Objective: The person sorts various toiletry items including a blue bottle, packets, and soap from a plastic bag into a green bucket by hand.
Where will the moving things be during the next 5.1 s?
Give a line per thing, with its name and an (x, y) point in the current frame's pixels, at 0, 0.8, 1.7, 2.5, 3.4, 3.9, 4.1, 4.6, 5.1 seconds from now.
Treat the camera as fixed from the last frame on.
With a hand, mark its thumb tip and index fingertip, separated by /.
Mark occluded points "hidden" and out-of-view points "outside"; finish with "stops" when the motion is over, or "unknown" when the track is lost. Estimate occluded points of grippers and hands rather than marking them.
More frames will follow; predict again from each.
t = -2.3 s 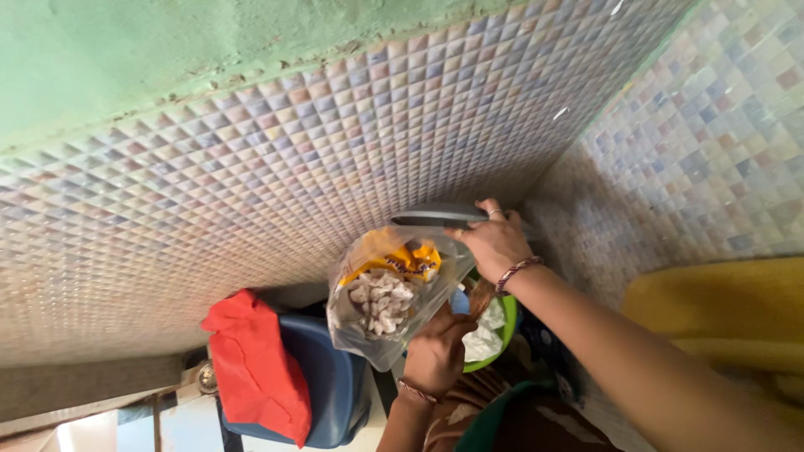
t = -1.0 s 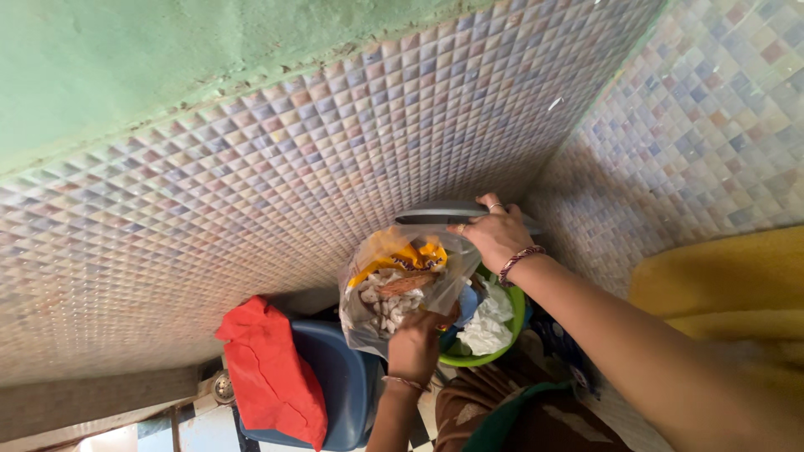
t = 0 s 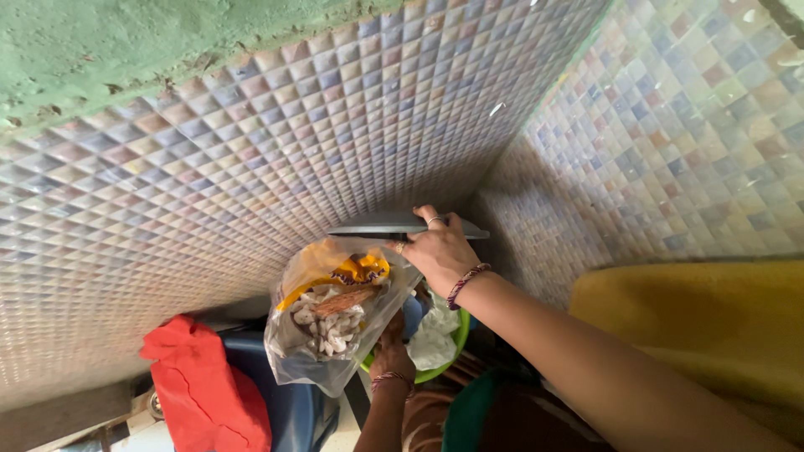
clear plastic bag: (337, 309) (335, 316) (345, 314) (347, 316) (341, 322) (343, 325) (344, 321) (344, 298) (353, 311)
small brown husk piece: (394, 321) (395, 326) (351, 306) (358, 292) stops
crumpled white tissue: (435, 336) (435, 336) (435, 336) (435, 336) (451, 336) (455, 343) (439, 349) (365, 363) (343, 347)
left hand: (402, 357)/(394, 329) (423, 345)/(428, 321) (343, 353)/(346, 333) (397, 370)/(408, 359) (445, 362)/(438, 335) (432, 368)/(426, 334) (420, 385)/(403, 361) (313, 392)/(281, 383) (317, 389)/(299, 349)
right hand: (417, 250)/(388, 241) (407, 254)/(385, 245) (426, 258)/(392, 250) (418, 261)/(396, 254) (403, 264)/(387, 254) (400, 265)/(395, 259) (407, 264)/(398, 259) stops

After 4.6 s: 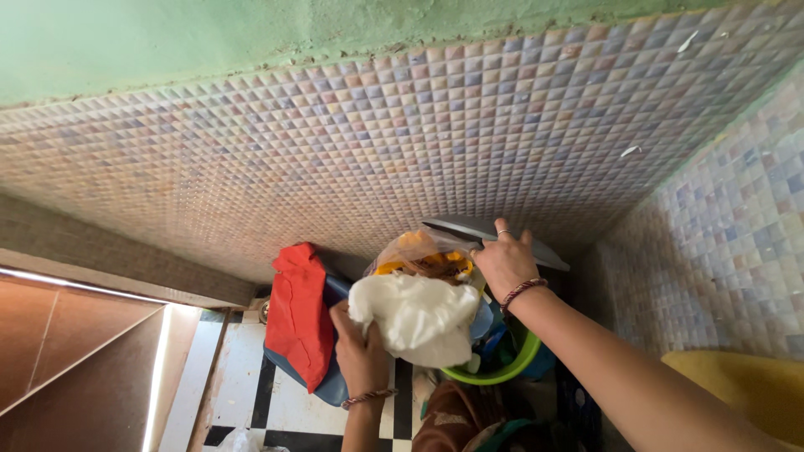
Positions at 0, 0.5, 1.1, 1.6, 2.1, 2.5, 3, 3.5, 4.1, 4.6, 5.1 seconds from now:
grey bin lid: (492, 242) (490, 239) (490, 237) (489, 235) (488, 236) (488, 235) (488, 234) (488, 234) (487, 232) (480, 227) (484, 233)
crumpled white tissue: (417, 316) (405, 297) (420, 295) (424, 282) (439, 257) (431, 265) (425, 260) (420, 253) stops
left hand: (371, 320)/(352, 301) (373, 322)/(373, 286) (441, 313)/(424, 281) (429, 290)/(421, 288) (450, 260)/(415, 255) (456, 293)/(446, 270) (445, 280)/(441, 278) (436, 288)/(432, 274) (446, 362)/(454, 323) (450, 337)/(449, 320) (467, 360)/(472, 333)

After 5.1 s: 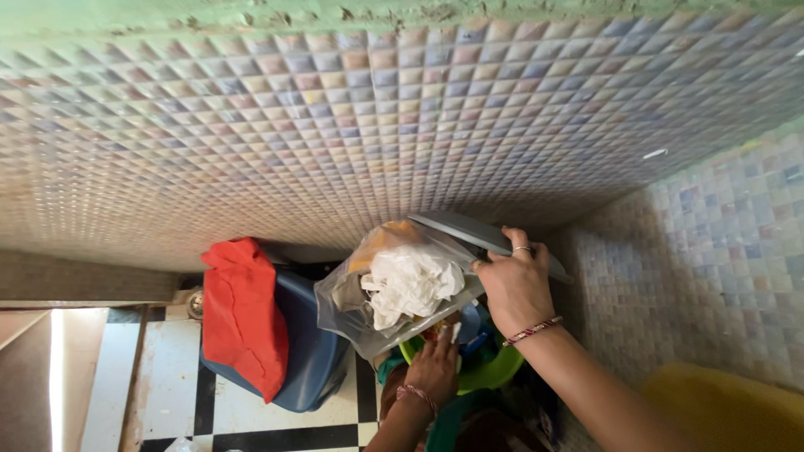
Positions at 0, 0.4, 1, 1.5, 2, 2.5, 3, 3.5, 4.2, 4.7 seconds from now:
curved brown husk piece: (440, 334) (468, 348) (414, 306) (381, 293) (367, 284) stops
left hand: (450, 367)/(453, 336) (456, 382)/(474, 341) (419, 340)/(405, 299) (432, 345)/(419, 299) (445, 338)/(427, 303) (435, 344)/(419, 305) (408, 329)/(420, 303) (411, 311)/(428, 292) (418, 318)/(426, 292) (430, 326)/(438, 320)
right hand: (486, 273)/(476, 264) (486, 274)/(479, 266) (485, 275)/(481, 267) (486, 277)/(479, 269) (490, 286)/(477, 274) (484, 291)/(473, 280) (491, 299)/(475, 281) (474, 283)/(470, 278) (479, 283)/(468, 270) (478, 281)/(472, 272)

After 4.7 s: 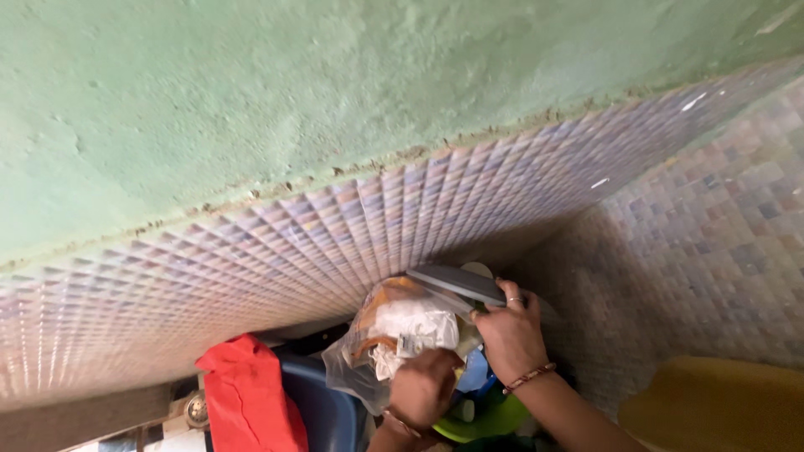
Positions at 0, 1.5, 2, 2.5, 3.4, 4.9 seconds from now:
crumpled printed paper: hidden (497, 398) (467, 401) (451, 343) (438, 351) (435, 336)
left hand: (450, 377)/(456, 368) (478, 430)/(480, 390) (444, 415)/(450, 377) (479, 365)/(461, 323) (457, 346)/(444, 339) (435, 359)/(444, 344)

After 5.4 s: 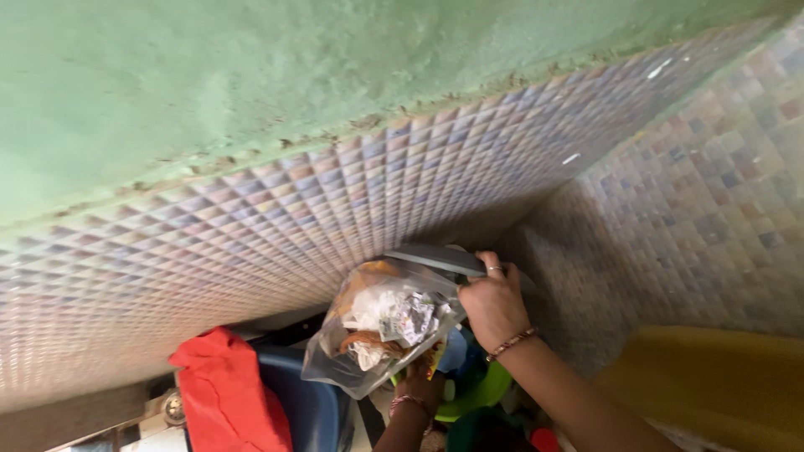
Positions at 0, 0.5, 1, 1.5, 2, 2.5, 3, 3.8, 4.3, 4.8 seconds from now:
yellow food packet: (435, 359) (437, 349) (461, 352) (444, 386) (391, 367) (387, 336) (379, 330) (376, 348) stops
left hand: (444, 380)/(439, 365) (441, 387)/(426, 356) (449, 400)/(454, 395) (409, 378)/(423, 372) (342, 356)/(348, 348) (369, 367)/(349, 327) (423, 335)/(414, 309) (433, 366)/(442, 348) (461, 388)/(473, 366) (461, 394)/(458, 359)
right hand: (469, 297)/(467, 296) (469, 293)/(467, 294) (466, 297)/(467, 298) (473, 300)/(472, 302) (466, 297)/(457, 288) (471, 299)/(457, 284) (468, 299)/(452, 284) stops

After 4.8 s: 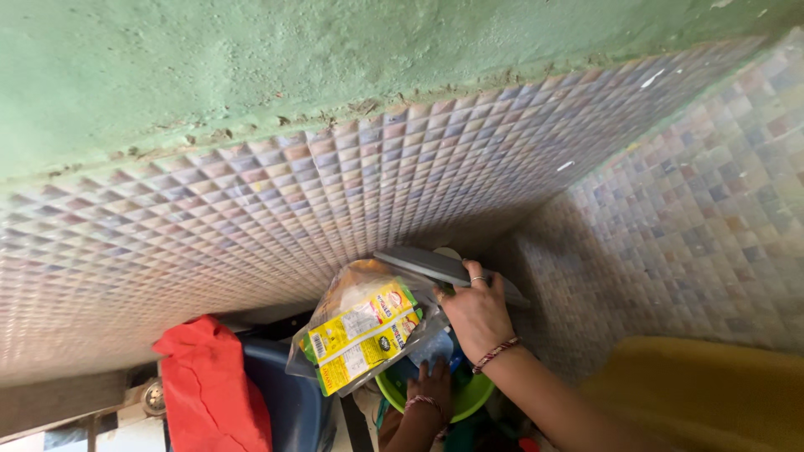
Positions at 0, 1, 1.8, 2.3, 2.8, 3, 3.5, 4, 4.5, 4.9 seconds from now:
clear plastic bag: (366, 323) (369, 329) (371, 329) (372, 329) (378, 330) (381, 330) (375, 329) stops
flattened blue carton: (432, 350) (426, 429) (426, 415) (454, 423) (398, 389) (370, 363) (388, 345) (394, 348) (377, 328) (373, 327)
left hand: (446, 401)/(444, 365) (400, 398)/(409, 382) (395, 411)/(406, 401) (409, 408)/(420, 392) (338, 379)/(351, 358) (314, 370)/(327, 349) (339, 368)/(348, 342) (379, 388)/(386, 329) (356, 350)/(381, 316) (367, 371)/(374, 317)

